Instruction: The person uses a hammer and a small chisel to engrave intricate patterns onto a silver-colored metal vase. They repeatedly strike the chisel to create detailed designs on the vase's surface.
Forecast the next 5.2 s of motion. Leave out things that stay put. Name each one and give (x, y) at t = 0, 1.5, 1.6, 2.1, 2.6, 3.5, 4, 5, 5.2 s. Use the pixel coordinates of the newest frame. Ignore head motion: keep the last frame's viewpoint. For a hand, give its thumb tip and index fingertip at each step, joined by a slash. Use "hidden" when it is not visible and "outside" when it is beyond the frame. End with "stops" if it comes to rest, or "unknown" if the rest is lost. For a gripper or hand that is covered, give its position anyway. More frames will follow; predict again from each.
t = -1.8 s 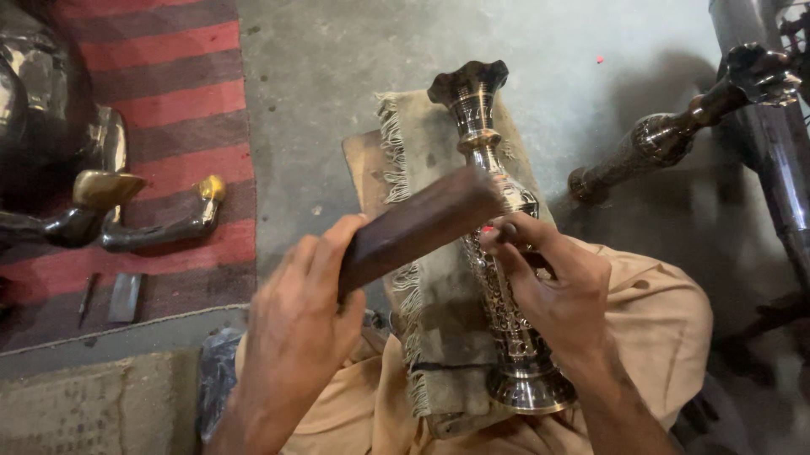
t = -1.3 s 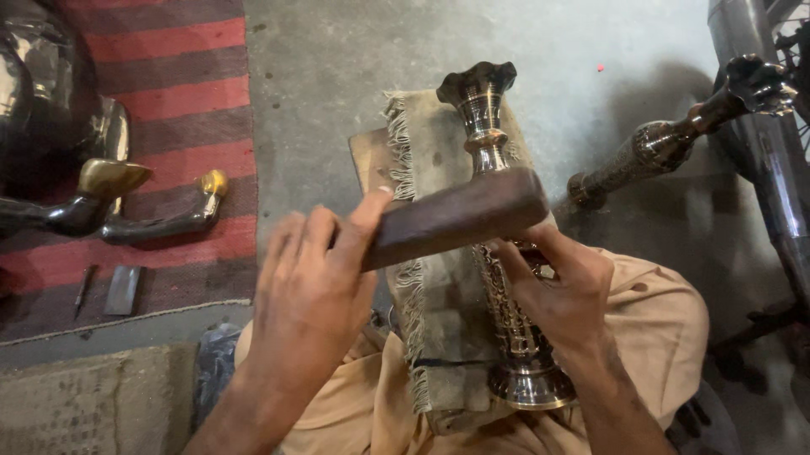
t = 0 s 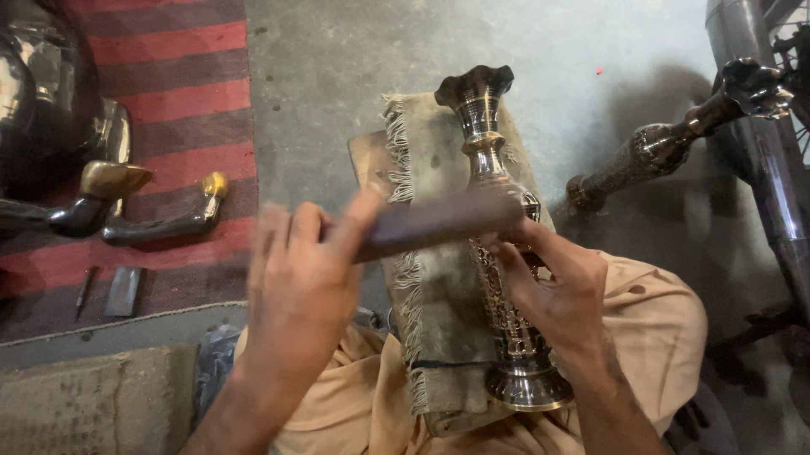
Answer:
dark wooden mallet stick: (392, 230) (368, 270) (365, 294) (364, 322) (374, 258) (378, 254) (361, 260) (373, 245) (335, 259)
small metal chisel: hidden (561, 196) (520, 214) (467, 209) (470, 209) (476, 214) (472, 215) (469, 213) (461, 219)
left hand: (340, 250)/(375, 193) (360, 315)/(347, 248) (371, 338)/(344, 288) (388, 352)/(352, 313) (383, 301)/(351, 233) (366, 293)/(360, 228) (377, 282)/(343, 223) (383, 283)/(349, 221) (367, 276)/(328, 234)
right hand: (501, 242)/(501, 217) (551, 204)/(544, 182) (518, 227)/(509, 200) (477, 236)/(457, 210) (483, 234)/(464, 212) (486, 230)/(475, 225) (486, 238)/(469, 222) (481, 230)/(460, 204) (472, 236)/(451, 219)

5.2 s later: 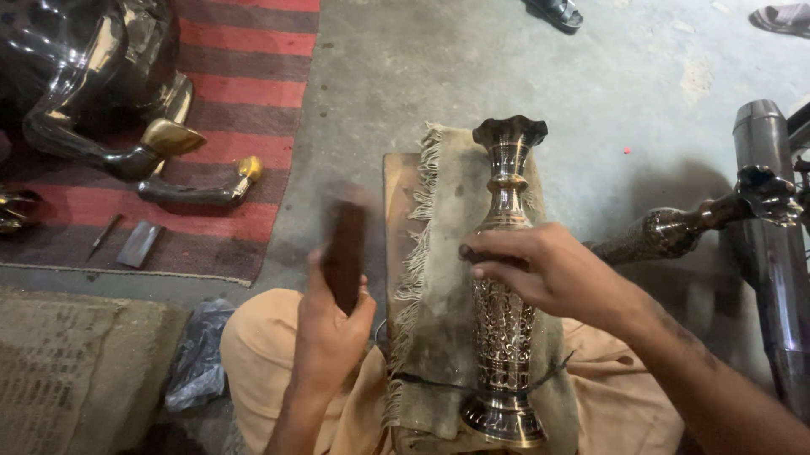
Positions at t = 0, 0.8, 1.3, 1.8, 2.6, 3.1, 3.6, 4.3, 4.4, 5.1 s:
dark wooden mallet stick: (343, 263) (386, 296) (395, 295) (395, 254) (388, 244) (375, 228) (385, 239) (373, 234) (380, 234) (379, 224)
small metal chisel: (471, 254) (484, 231) (508, 229) (491, 242) (491, 234) (485, 228) (486, 233) (472, 229) (473, 229) (485, 234)
left hand: (369, 287)/(343, 238) (395, 339)/(373, 274) (394, 337)/(376, 270) (376, 285)/(384, 217) (367, 272)/(382, 205) (373, 267)/(361, 202) (361, 271)/(376, 212) (362, 267)/(363, 201) (369, 268)/(371, 204) (357, 270)/(364, 196)
right hand: (478, 272)/(461, 251) (488, 259)/(478, 226) (516, 260)/(506, 234) (501, 258)/(490, 250) (495, 254)/(484, 235) (491, 250)/(481, 220) (487, 249)/(475, 227) (485, 251)/(468, 227) (484, 250)/(470, 223) (487, 256)/(475, 228)

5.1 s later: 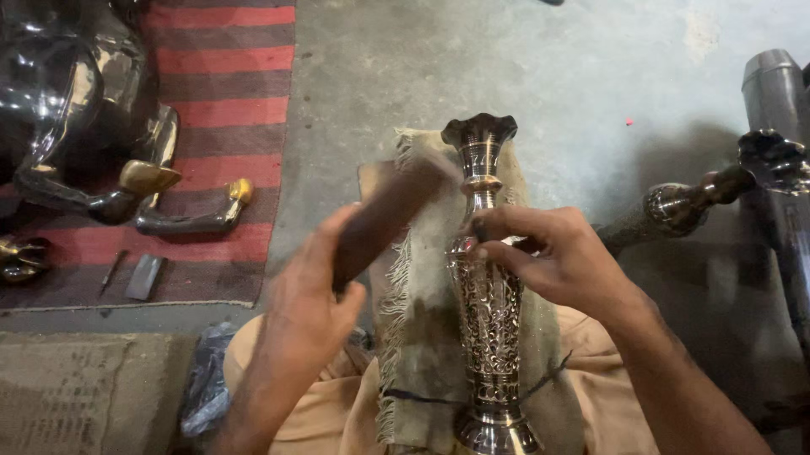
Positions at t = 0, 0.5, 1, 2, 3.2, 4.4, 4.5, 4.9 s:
dark wooden mallet stick: (367, 234) (355, 243) (362, 219) (369, 224) (368, 240) (360, 227) (359, 221) (366, 211)
left hand: (352, 282)/(347, 208) (345, 284)/(337, 219) (353, 263)/(345, 188) (347, 253)/(353, 188) (354, 277)/(353, 219) (320, 238)/(369, 177) (334, 248)/(369, 175) (327, 239)/(368, 169)
right hand: (483, 253)/(467, 225) (480, 244)/(472, 215) (482, 247)/(469, 221) (477, 248)/(461, 228) (478, 263)/(471, 237) (469, 255)/(467, 239) (470, 255)/(467, 236) (466, 255)/(464, 249)

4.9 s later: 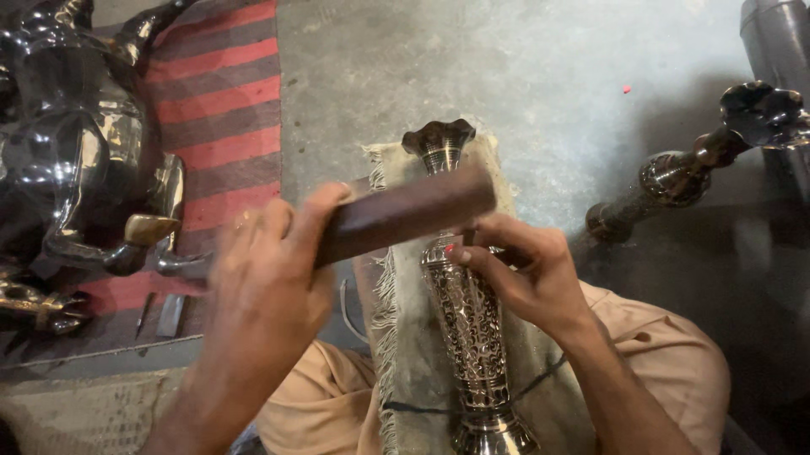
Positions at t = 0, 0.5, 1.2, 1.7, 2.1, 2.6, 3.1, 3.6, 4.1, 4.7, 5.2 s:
dark wooden mallet stick: (351, 229) (348, 222) (332, 243) (344, 264) (332, 238) (336, 233) (339, 224) (318, 235) (341, 232) (314, 260) (349, 243)
small metal chisel: (467, 239) (462, 238) (487, 233) (469, 250) (461, 261) (463, 246) (456, 249) (452, 254) (452, 251) (477, 257) (462, 269)
left hand: (319, 261)/(343, 189) (336, 265)/(330, 184) (326, 287)/(317, 227) (339, 301)/(335, 249) (309, 255)/(354, 184) (314, 273)/(323, 199) (319, 271)/(334, 187) (295, 247)/(330, 190) (319, 266)/(350, 189) (346, 301)/(324, 243) (326, 283)/(340, 216)
right hand: (464, 255)/(462, 248) (463, 257)/(455, 227) (477, 251)/(470, 231) (465, 271)/(457, 240) (461, 271)/(452, 252) (458, 264)/(450, 239) (453, 267)/(447, 244) (449, 267)/(442, 251) (456, 265)/(446, 252) (469, 272)/(462, 245) (456, 290)/(450, 266)

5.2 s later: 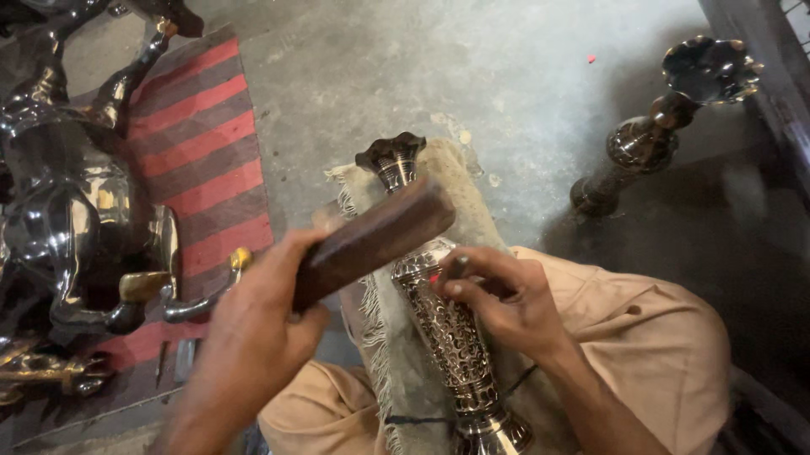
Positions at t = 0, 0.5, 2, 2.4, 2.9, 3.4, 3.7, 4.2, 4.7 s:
dark wooden mallet stick: (333, 264) (268, 262) (319, 258) (334, 233) (324, 344) (359, 334) (361, 300) (369, 265) (351, 270)
small metal chisel: (454, 268) (458, 259) (451, 265) (454, 263) (512, 254) (496, 258) (505, 254) hidden hidden
left hand: (318, 307)/(319, 240) (269, 259)/(313, 206) (291, 278)/(328, 216) (328, 279)/(332, 191) (352, 369)/(324, 334) (376, 370)/(346, 323) (353, 334)/(335, 261) (340, 285)/(350, 220) (327, 274)/(352, 227)
right hand: (451, 290)/(442, 267) (455, 276)/(450, 257) (449, 283)/(440, 264) (454, 282)/(448, 260) (501, 270)/(503, 235) (485, 270)/(484, 242) (499, 268)/(495, 239) (498, 261)/(504, 240) (503, 261)/(504, 238)

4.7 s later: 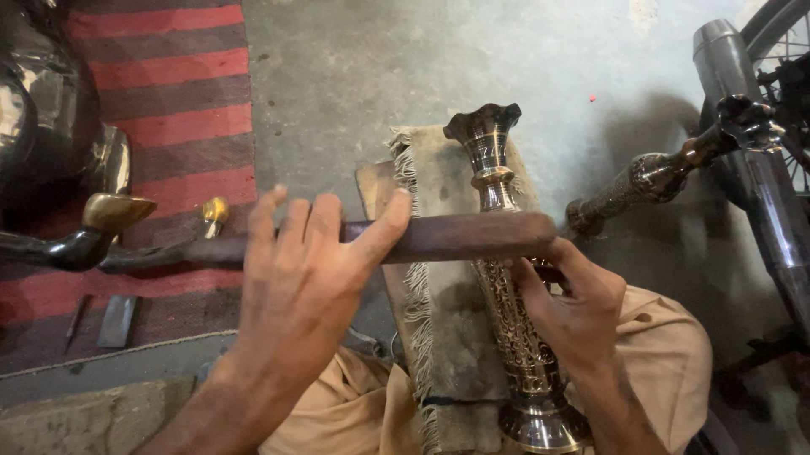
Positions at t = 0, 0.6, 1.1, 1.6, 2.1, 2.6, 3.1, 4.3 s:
dark wooden mallet stick: (380, 241) (377, 240) (372, 227) (374, 215) (370, 220) (320, 347) (304, 377) (351, 224)
small metal chisel: hidden hidden hidden (516, 239) (511, 237) (588, 234) (507, 228) (455, 251)
left hand: (346, 243)/(397, 195) (344, 237)/(394, 191) (343, 219)/(394, 179) (346, 213)/(385, 165) (334, 219)/(384, 173) (343, 380)/(301, 321) (332, 397)/(292, 347) (322, 262)/(391, 172)
right hand: (514, 260)/(521, 239) (511, 258)/(512, 240) (507, 259)/(504, 238) (503, 255)/(507, 222) (503, 252)/(501, 226) (572, 242)/(574, 224) (498, 242)/(497, 220) (445, 265)/(447, 242)

